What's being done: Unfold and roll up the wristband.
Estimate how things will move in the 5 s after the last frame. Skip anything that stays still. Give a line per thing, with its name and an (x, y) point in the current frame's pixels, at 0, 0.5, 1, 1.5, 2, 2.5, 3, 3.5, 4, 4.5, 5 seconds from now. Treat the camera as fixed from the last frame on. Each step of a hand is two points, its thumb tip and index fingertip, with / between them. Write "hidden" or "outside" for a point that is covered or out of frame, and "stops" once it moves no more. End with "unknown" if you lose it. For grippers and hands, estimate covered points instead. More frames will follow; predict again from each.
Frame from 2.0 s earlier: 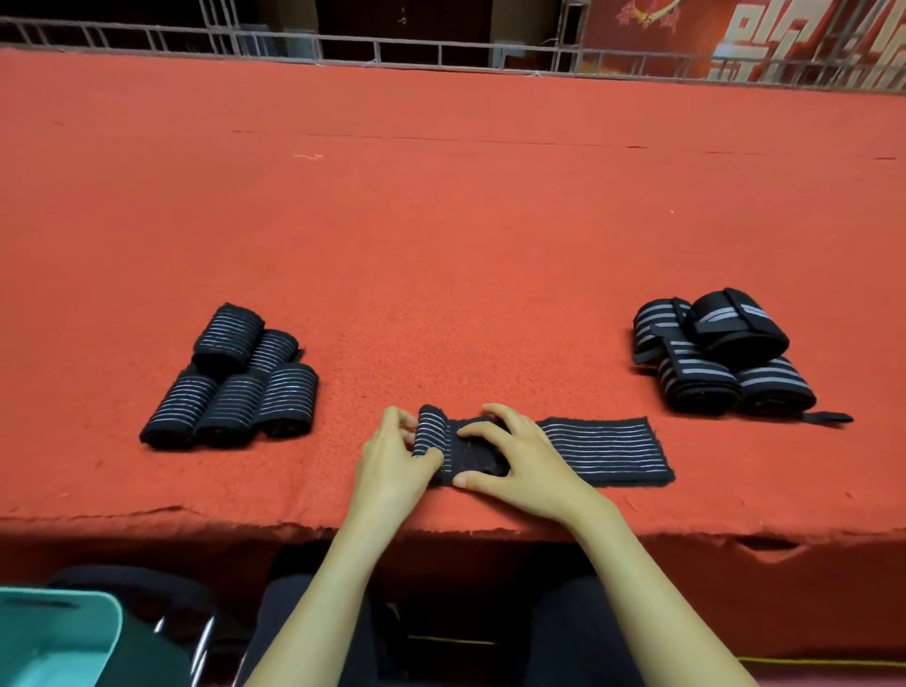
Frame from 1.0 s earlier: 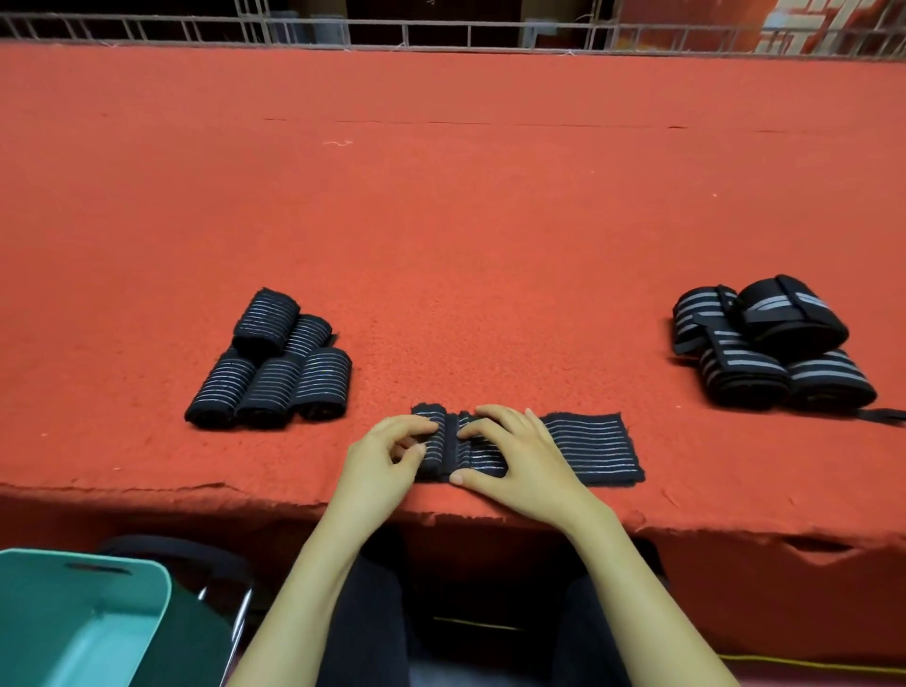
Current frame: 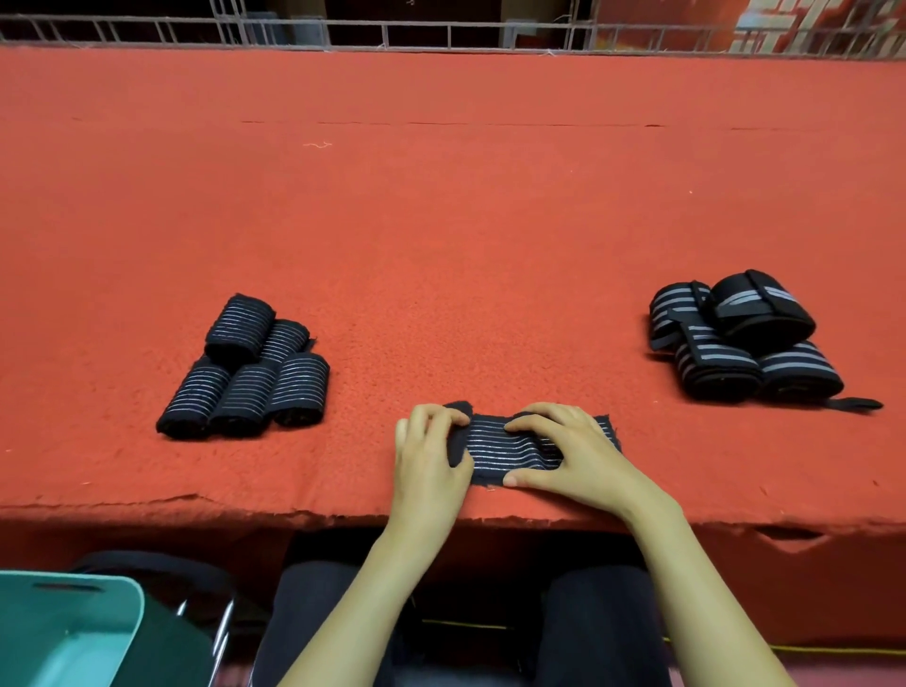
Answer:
black wristband with thin white stripes: (507, 446) (520, 447) (519, 449) (516, 447) (446, 436) (475, 434) (469, 432) (500, 428) (506, 431) (529, 430) (572, 438)
left hand: (459, 451)/(466, 424) (476, 456)/(484, 425) (489, 463)/(480, 425) (484, 445)/(473, 414) (408, 432)/(387, 405) (459, 427)/(466, 429) (454, 432)/(436, 401) (503, 432)/(489, 390) (501, 434)/(508, 409) (545, 440)/(534, 413) (568, 449)/(546, 399)
right hand: (505, 478)/(501, 425) (510, 477)/(507, 422) (510, 476)/(507, 422) (551, 472)/(554, 442) (474, 466)/(474, 429) (477, 464)/(478, 421) (477, 464)/(480, 420) (510, 465)/(517, 412) (518, 469)/(518, 416) (578, 433)/(560, 418) (574, 418)/(578, 394)

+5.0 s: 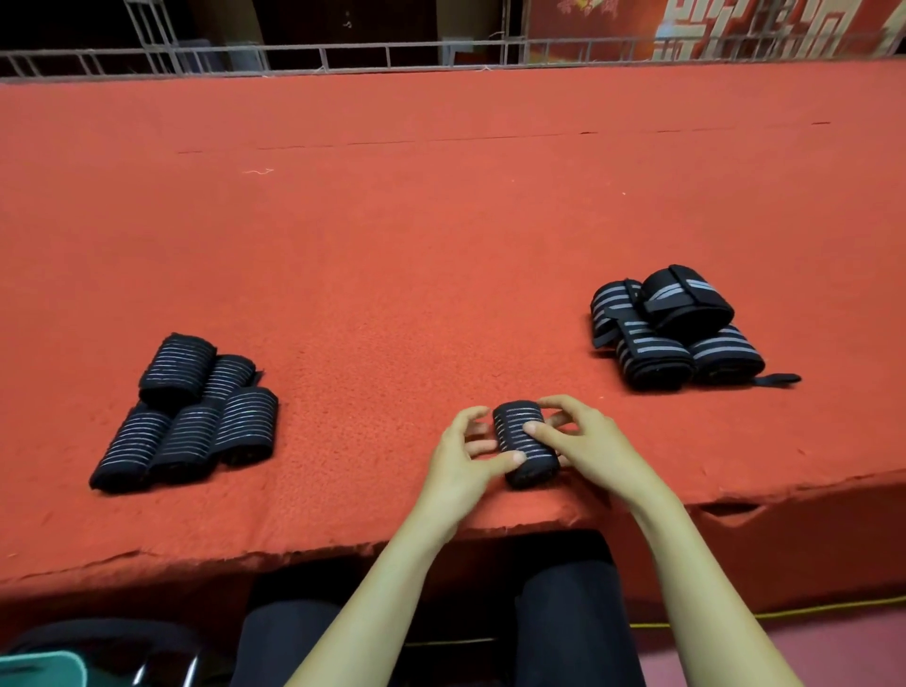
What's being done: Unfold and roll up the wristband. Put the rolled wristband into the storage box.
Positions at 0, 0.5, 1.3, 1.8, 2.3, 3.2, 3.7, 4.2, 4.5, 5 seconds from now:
black wristband with thin white stripes: (525, 443) (456, 425) (412, 435) (247, 437) (241, 450) (427, 460) (419, 453) (114, 551) outside outside
rolled black thin-striped wristband: (246, 425) (246, 425) (246, 425) (246, 412) (246, 399) (459, 406) (456, 404) (205, 509) outside outside
left hand: (521, 455)/(497, 408) (451, 435)/(449, 386) (412, 441)/(404, 410) (240, 435)/(230, 423) (228, 445)/(226, 431) (420, 466)/(424, 430) (410, 454)/(414, 425) (95, 555)/(81, 535) outside outside
right hand: (525, 424)/(527, 400) (467, 435)/(459, 384) (421, 442)/(421, 390) (274, 410)/(296, 396) (253, 418)/(258, 416) (470, 437)/(438, 355) (458, 432)/(436, 388) (199, 521)/(184, 472) outside outside

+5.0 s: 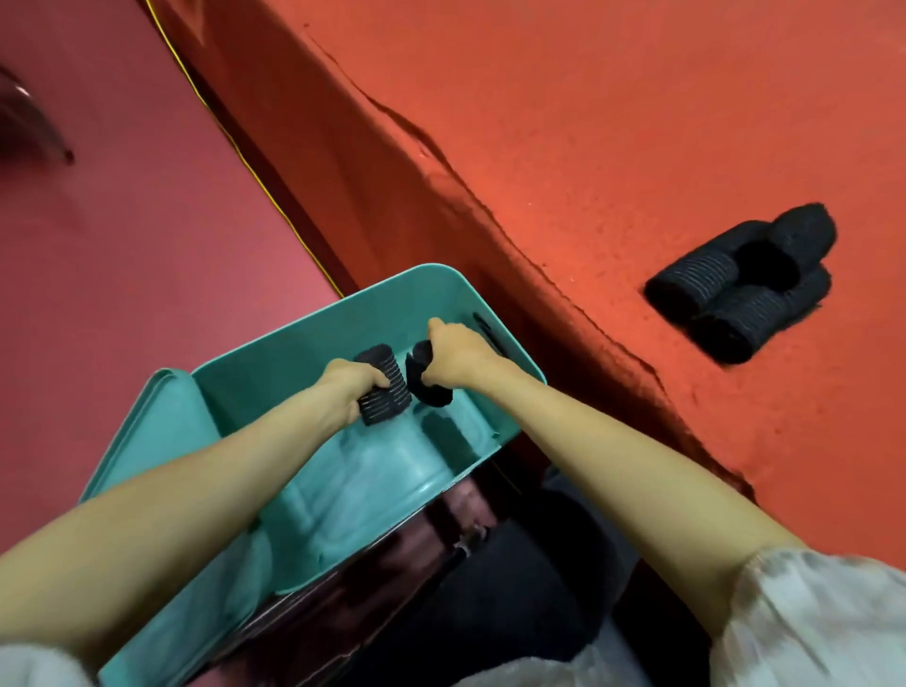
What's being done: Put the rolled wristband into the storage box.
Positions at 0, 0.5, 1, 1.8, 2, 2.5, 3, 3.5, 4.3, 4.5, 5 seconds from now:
black wristband with thin white stripes: (381, 384) (389, 370) (389, 364) (383, 353) stops
rolled black thin-striped wristband: (428, 374) (418, 362) (417, 355) (420, 349) (424, 339) stops
rolled black thin-striped wristband: (692, 283) (692, 283) (692, 283) (692, 283) (692, 283) (692, 283) (695, 284) (715, 330) (482, 350) (375, 375) (347, 385)
rolled black thin-striped wristband: (739, 323) (739, 323) (739, 323) (739, 323) (739, 323) (739, 323) (745, 321) (770, 363) (545, 352) (438, 367) (401, 377)
left hand: (387, 388)/(384, 379) (386, 385)/(377, 359) (380, 387)/(379, 355) (394, 375)/(362, 365) (455, 356)/(446, 325) (715, 313)/(709, 282) (705, 276)/(682, 256) (705, 352)/(738, 301) (504, 382)/(484, 325) (387, 397)/(360, 357) (353, 401)/(326, 376)
right hand: (427, 374)/(435, 345) (433, 351)/(417, 329) (438, 354)/(421, 328) (447, 358)/(427, 328) (520, 365)/(502, 327) (788, 390)/(806, 362) (761, 315)/(785, 312) (748, 386)/(809, 316) (544, 378)/(530, 317) (446, 385)/(431, 337) (413, 382)/(396, 349)

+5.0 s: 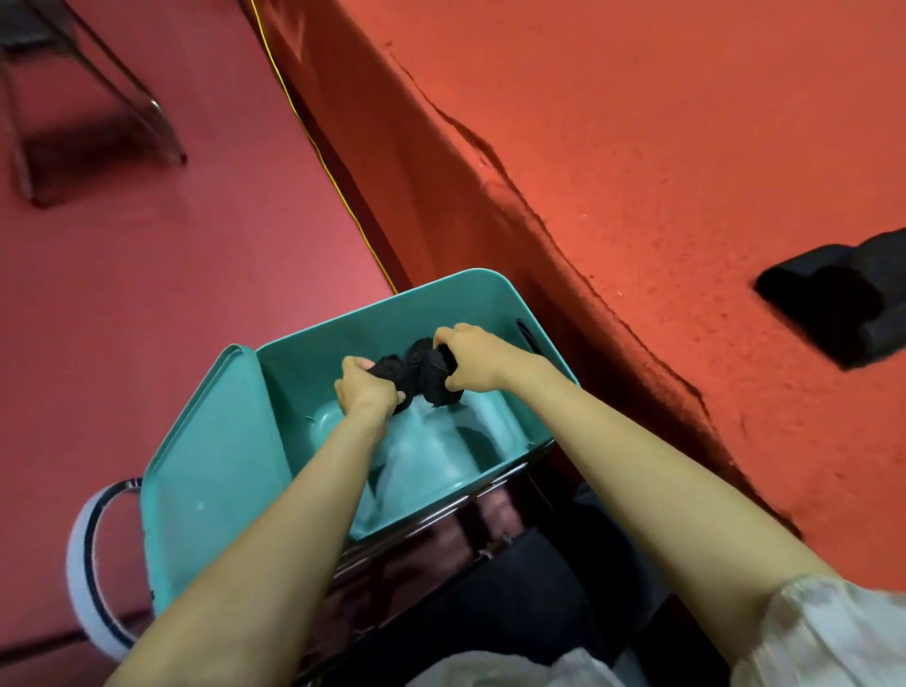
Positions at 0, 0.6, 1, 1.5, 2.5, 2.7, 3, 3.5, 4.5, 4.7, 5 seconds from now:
rolled black thin-striped wristband: (440, 377) (432, 387) (416, 399) (406, 399) (360, 393) stops
rolled black thin-striped wristband: (871, 276) (871, 276) (871, 276) (871, 276) (871, 276) (871, 276) (871, 276) (871, 276) (892, 268) (893, 267) outside
rolled black thin-striped wristband: (875, 334) (875, 334) (875, 334) (875, 334) (875, 334) (875, 334) (875, 334) (875, 334) (863, 333) (864, 332) (891, 358)
left hand: (394, 396)/(372, 368) (401, 393)/(372, 374) (371, 403)/(372, 378) (412, 409)/(399, 394) (355, 412)/(351, 386) (362, 406)/(327, 397) (353, 414)/(325, 411) (446, 368)/(437, 344) (904, 284)/(841, 257) (891, 290)/(846, 248) outside/(905, 277)
right hand: (451, 382)/(438, 350) (449, 384)/(435, 357) (430, 395)/(410, 368) (413, 400)/(399, 369) (419, 381)/(388, 358) (419, 385)/(387, 357) (426, 384)/(395, 361) (508, 371)/(499, 337) (879, 319)/outside (874, 327)/outside (897, 346)/outside

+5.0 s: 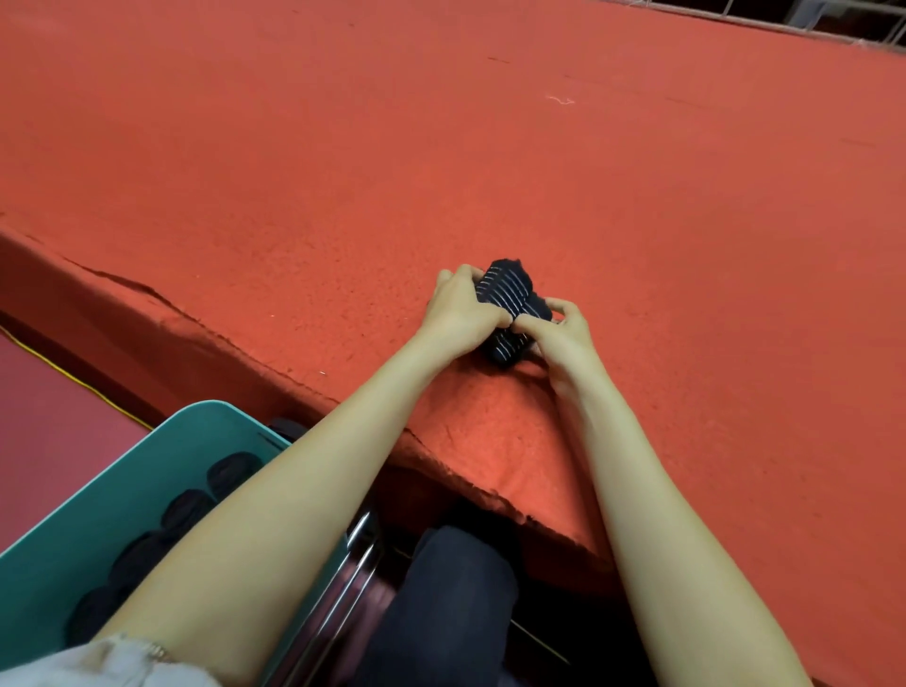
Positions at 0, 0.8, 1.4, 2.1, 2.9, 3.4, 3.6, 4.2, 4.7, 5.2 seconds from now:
rolled black thin-striped wristband: (500, 290) (214, 464) (214, 522) (181, 563) (55, 678) (65, 665) (57, 660) (56, 683) stops
rolled black thin-striped wristband: (518, 333) (272, 429) (254, 522) (215, 514) (225, 504) (231, 498) stops
left hand: (510, 318)/(489, 280) (263, 472)/(227, 425) (224, 538)/(209, 501) (184, 580)/(155, 554) (96, 681)/outside outside (76, 684)/(25, 683) (153, 591)/(113, 574) (351, 383)/(351, 356) (446, 298)/(428, 289)
right hand: (510, 326)/(532, 302) (283, 443)/(282, 400) (264, 508)/(264, 475) (259, 487)/(217, 471) (194, 545)/(135, 538) (209, 551)/(149, 545) (211, 550)/(148, 544) (216, 494)/(189, 481) (424, 366)/(414, 344) (480, 291)/(496, 294)

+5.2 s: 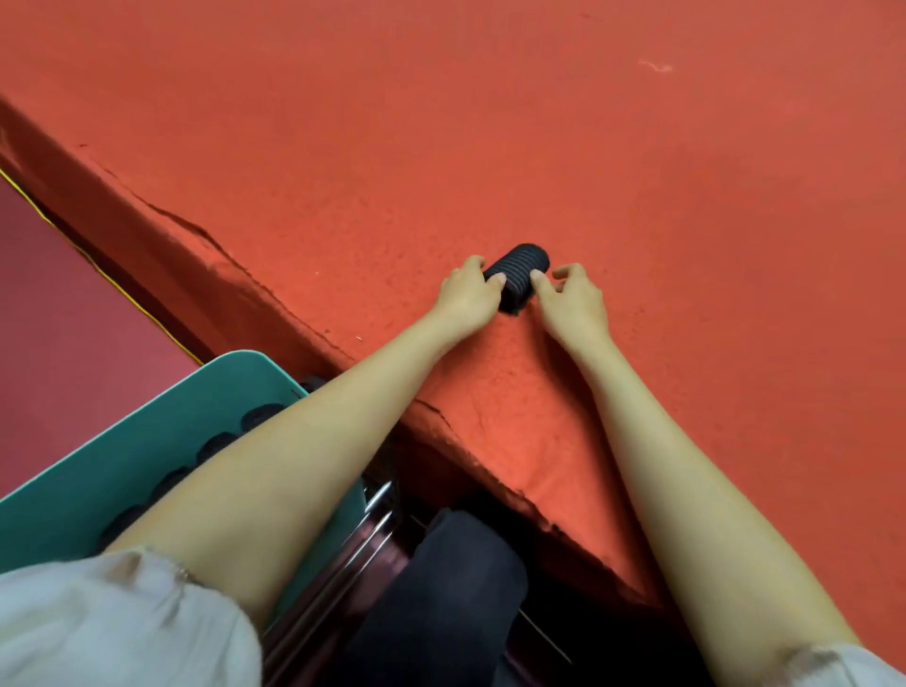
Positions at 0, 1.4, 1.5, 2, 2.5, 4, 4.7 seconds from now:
rolled black thin-striped wristband: (517, 275) (219, 483) (225, 484) (248, 480) (247, 472) hidden hidden
left hand: (498, 274)/(480, 263) (245, 504)/(212, 475) (240, 503)/(211, 479) (234, 501)/(226, 475) (249, 485)/(229, 467) outside outside
right hand: (536, 271)/(553, 277) (240, 504)/(221, 471) (245, 503)/(222, 471) (282, 461)/(254, 429) (283, 462)/(255, 426) outside outside

